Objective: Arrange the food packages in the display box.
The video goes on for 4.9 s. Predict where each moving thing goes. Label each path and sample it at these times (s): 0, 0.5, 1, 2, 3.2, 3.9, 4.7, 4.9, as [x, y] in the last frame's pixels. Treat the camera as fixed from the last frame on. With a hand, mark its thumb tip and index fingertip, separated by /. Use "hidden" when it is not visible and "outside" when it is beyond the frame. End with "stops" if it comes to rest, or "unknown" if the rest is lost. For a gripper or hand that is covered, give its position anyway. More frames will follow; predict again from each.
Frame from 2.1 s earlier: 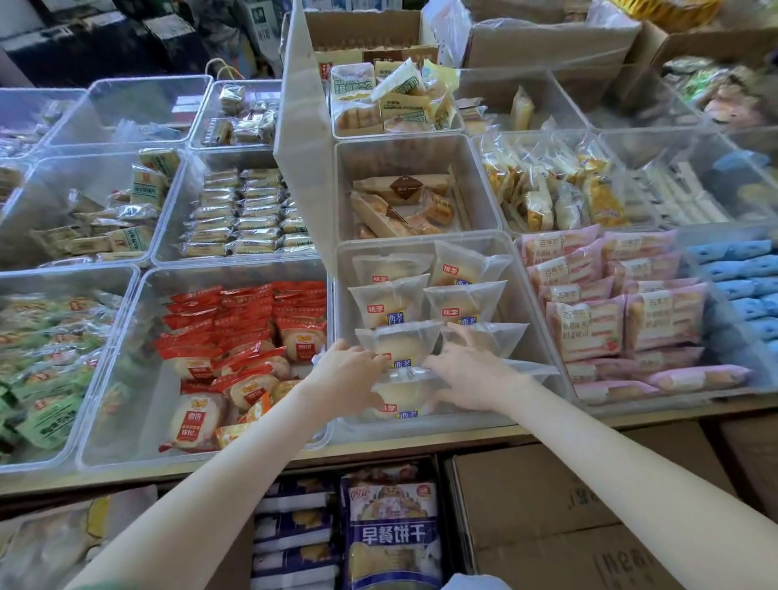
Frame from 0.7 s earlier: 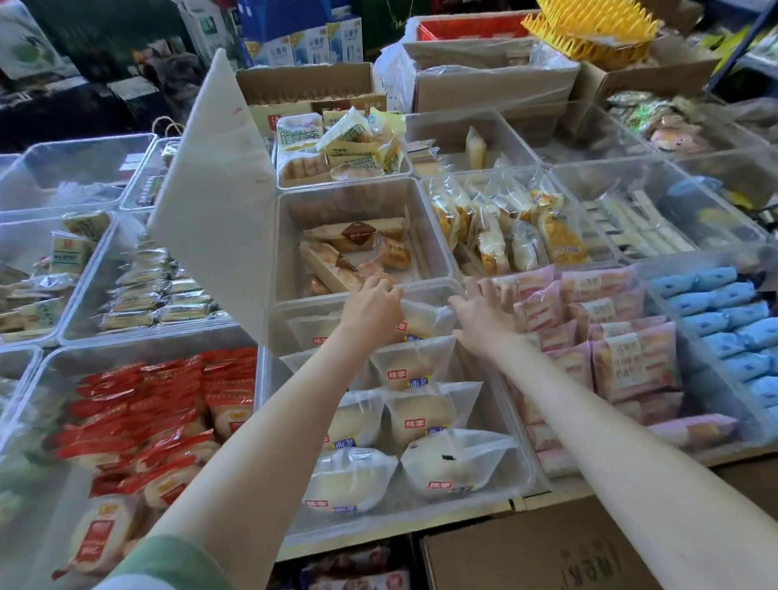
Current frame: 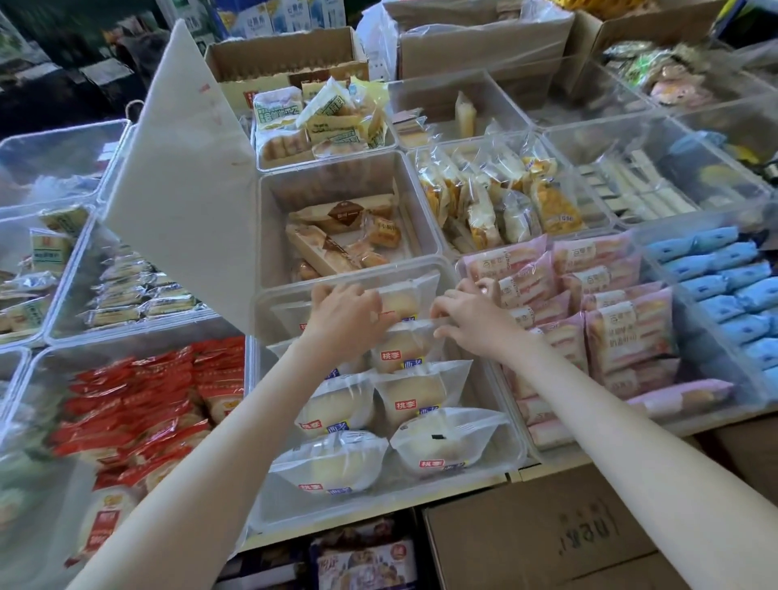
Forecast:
left hand: [396, 309]/[380, 300] [375, 332]/[378, 326] [389, 372]/[386, 367] [394, 425]/[405, 410] [354, 449]/[365, 398] [617, 356]/[600, 310] [480, 285]/[475, 279] [475, 257]/[466, 257]
right hand: [431, 322]/[432, 317] [446, 317]/[438, 320] [474, 367]/[467, 372] [492, 415]/[485, 418] [450, 434]/[412, 391] [676, 358]/[656, 306] [549, 256]/[547, 254] [561, 252]/[559, 256]

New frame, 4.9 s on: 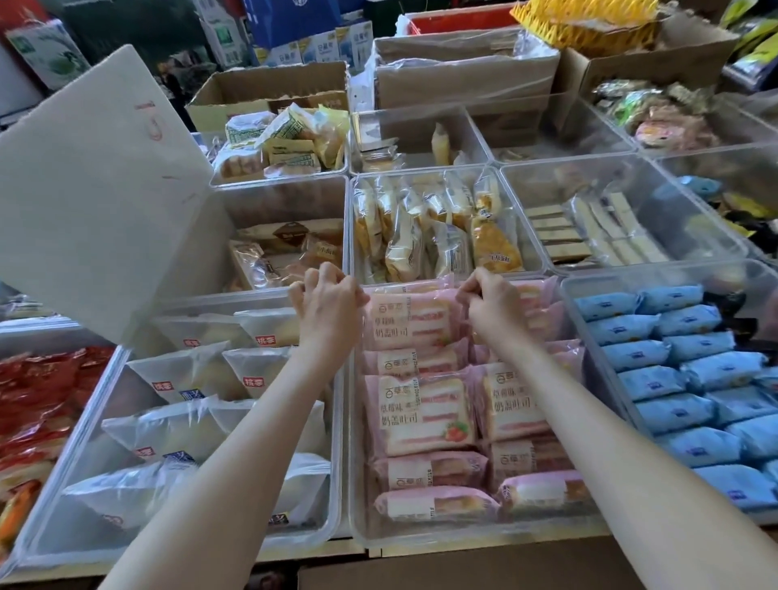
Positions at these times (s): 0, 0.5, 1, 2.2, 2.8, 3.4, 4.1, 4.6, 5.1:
pink strawberry toast packet: [422, 411] [422, 411] [422, 411] [422, 411] [414, 381] [418, 385] [420, 387] [409, 396] [412, 389]
left hand: [359, 289]/[355, 288] [365, 314]/[357, 307] [367, 343]/[367, 345] [371, 377]/[372, 369] [355, 366]/[353, 370] [354, 367]/[337, 355] [375, 435]/[379, 437] [368, 461]/[374, 457] [369, 461]/[374, 458]
right hand: [466, 294]/[461, 297] [459, 324]/[466, 312] [453, 326]/[461, 332] [467, 386]/[466, 372] [455, 350]/[464, 344] [467, 352]/[476, 353] [468, 354]/[474, 363] [464, 370]/[464, 378] [458, 356]/[464, 333]

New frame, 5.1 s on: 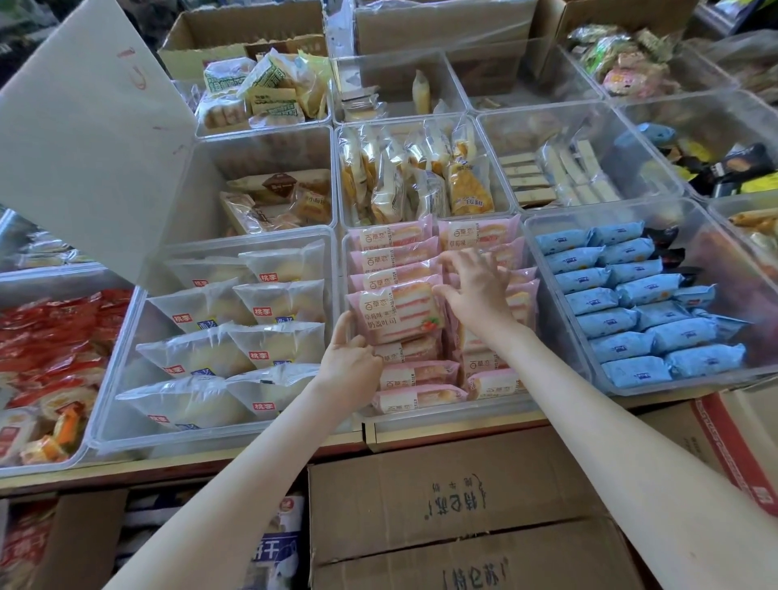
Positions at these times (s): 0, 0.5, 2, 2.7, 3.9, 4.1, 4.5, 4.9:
pink strawberry toast packet: [397, 311] [403, 320] [385, 257] [390, 255] [403, 312] [403, 313] [401, 300] [380, 261]
pink strawberry toast packet: [395, 276] [395, 276] [395, 276] [395, 276] [395, 272] [396, 275] [395, 263] [369, 216]
left hand: [364, 368]/[367, 368] [360, 372]/[368, 373] [324, 252]/[324, 259] [333, 254]/[334, 259] [358, 278]/[357, 270] [364, 277]/[363, 274] [347, 264]/[349, 267] [316, 238]/[320, 242]
right hand: [435, 282]/[440, 263] [439, 353]/[428, 330] [408, 337]/[403, 308] [421, 330]/[412, 308] [450, 277]/[432, 243] [447, 274]/[429, 254] [446, 257]/[440, 254] [450, 298]/[433, 279]

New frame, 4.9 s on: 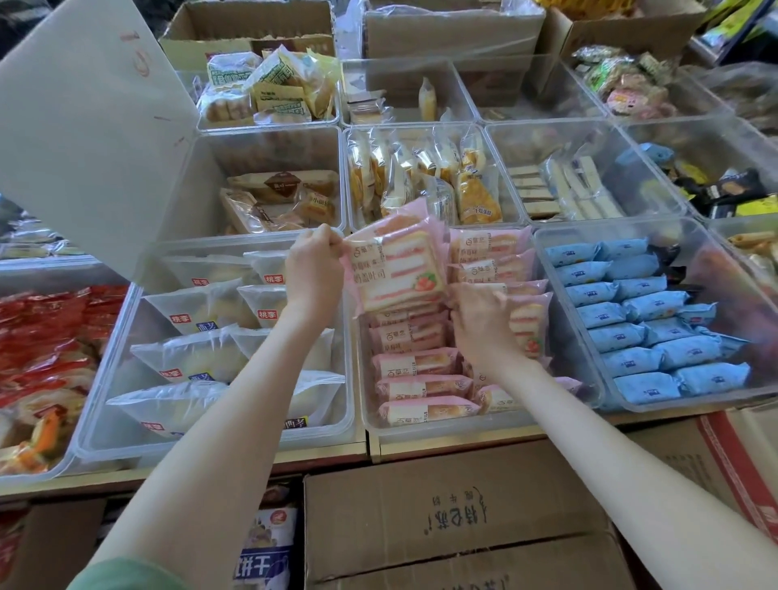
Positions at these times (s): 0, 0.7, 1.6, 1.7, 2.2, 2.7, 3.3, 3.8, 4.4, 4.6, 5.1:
pink strawberry toast packet: [395, 268] [385, 260] [387, 262] [386, 257] [379, 268] [373, 261] [389, 269] [421, 311] [410, 314] [411, 324] [411, 324]
pink strawberry toast packet: [391, 221] [377, 209] [386, 209] [383, 206] [384, 216] [372, 205] [398, 210] [432, 265] [415, 269] [410, 279] [414, 278]
left hand: [330, 241]/[333, 245] [327, 232]/[325, 238] [333, 236]/[334, 244] [330, 237]/[331, 244] [322, 246]/[326, 251] [311, 245]/[318, 251] [329, 237]/[337, 239] [378, 266]/[386, 274] [364, 277]/[370, 266] [358, 276]/[367, 272] [364, 257]/[376, 241]
right hand: [464, 308]/[447, 288] [436, 330]/[420, 313] [427, 339]/[417, 312] [435, 328]/[427, 304] [447, 276]/[442, 252] [447, 263]/[444, 260] [459, 254]/[452, 254] [469, 273]/[464, 238] [463, 259]/[449, 255] [459, 259]/[448, 266] [462, 271]/[447, 246]

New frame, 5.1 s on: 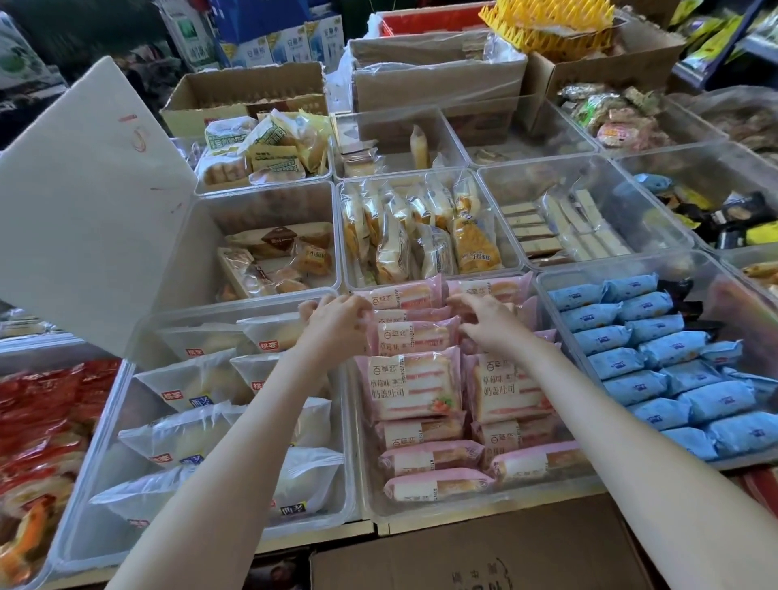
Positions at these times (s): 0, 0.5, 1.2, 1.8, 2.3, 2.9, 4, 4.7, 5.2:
pink strawberry toast packet: [413, 386] [413, 386] [413, 386] [413, 386] [419, 380] [409, 368] [424, 414] [411, 346] [376, 339]
pink strawberry toast packet: [411, 315] [404, 315] [405, 327] [407, 316] [407, 316] [394, 314] [394, 331] stops
pink strawberry toast packet: [413, 336] [406, 337] [409, 339] [412, 340] [412, 340] hidden [408, 359] [400, 310] [389, 294]
left hand: [360, 318]/[371, 299] [346, 318]/[355, 309] [336, 314]/[348, 299] [363, 340]/[365, 329] [361, 328]/[367, 323] [328, 306]/[342, 310] [354, 344]/[360, 336] [333, 325]/[351, 329] [312, 313]/[329, 323]
right hand: [463, 325]/[445, 298] [450, 309]/[447, 308] [464, 307]/[451, 298] [470, 348]/[462, 347] [467, 342]/[459, 350] [464, 341]/[459, 348] [483, 383]/[477, 391] [467, 307]/[459, 312] [432, 298]/[422, 293]

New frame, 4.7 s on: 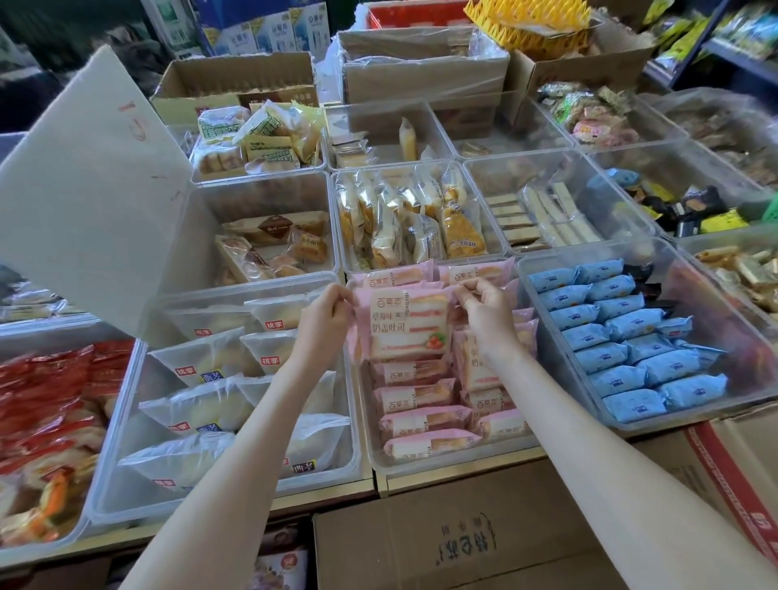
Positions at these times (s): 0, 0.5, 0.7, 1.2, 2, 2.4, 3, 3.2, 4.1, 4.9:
pink strawberry toast packet: [407, 322] [375, 318] [340, 280] [342, 280] [350, 282] [351, 281] [348, 266] [329, 262] [330, 260] [350, 276]
pink strawberry toast packet: [399, 290] [388, 275] [386, 270] [378, 257] [366, 237] [366, 234] [359, 217] [358, 215] [357, 208] [383, 233]
left hand: [338, 304]/[355, 307] [319, 292]/[333, 302] [280, 271]/[302, 279] [279, 268]/[301, 274] [289, 263]/[308, 263] [291, 259]/[311, 259] [279, 253]/[303, 256] [258, 255]/[285, 257] [262, 256]/[284, 255] [280, 265]/[305, 268]
right hand: [457, 287]/[450, 291] [426, 279]/[417, 275] [430, 328]/[410, 325] [419, 352]/[399, 327] [406, 362]/[407, 358] [398, 358]/[397, 338] [403, 345]/[399, 309] [445, 296]/[447, 269] [439, 269]/[435, 274] [435, 260]/[434, 254]

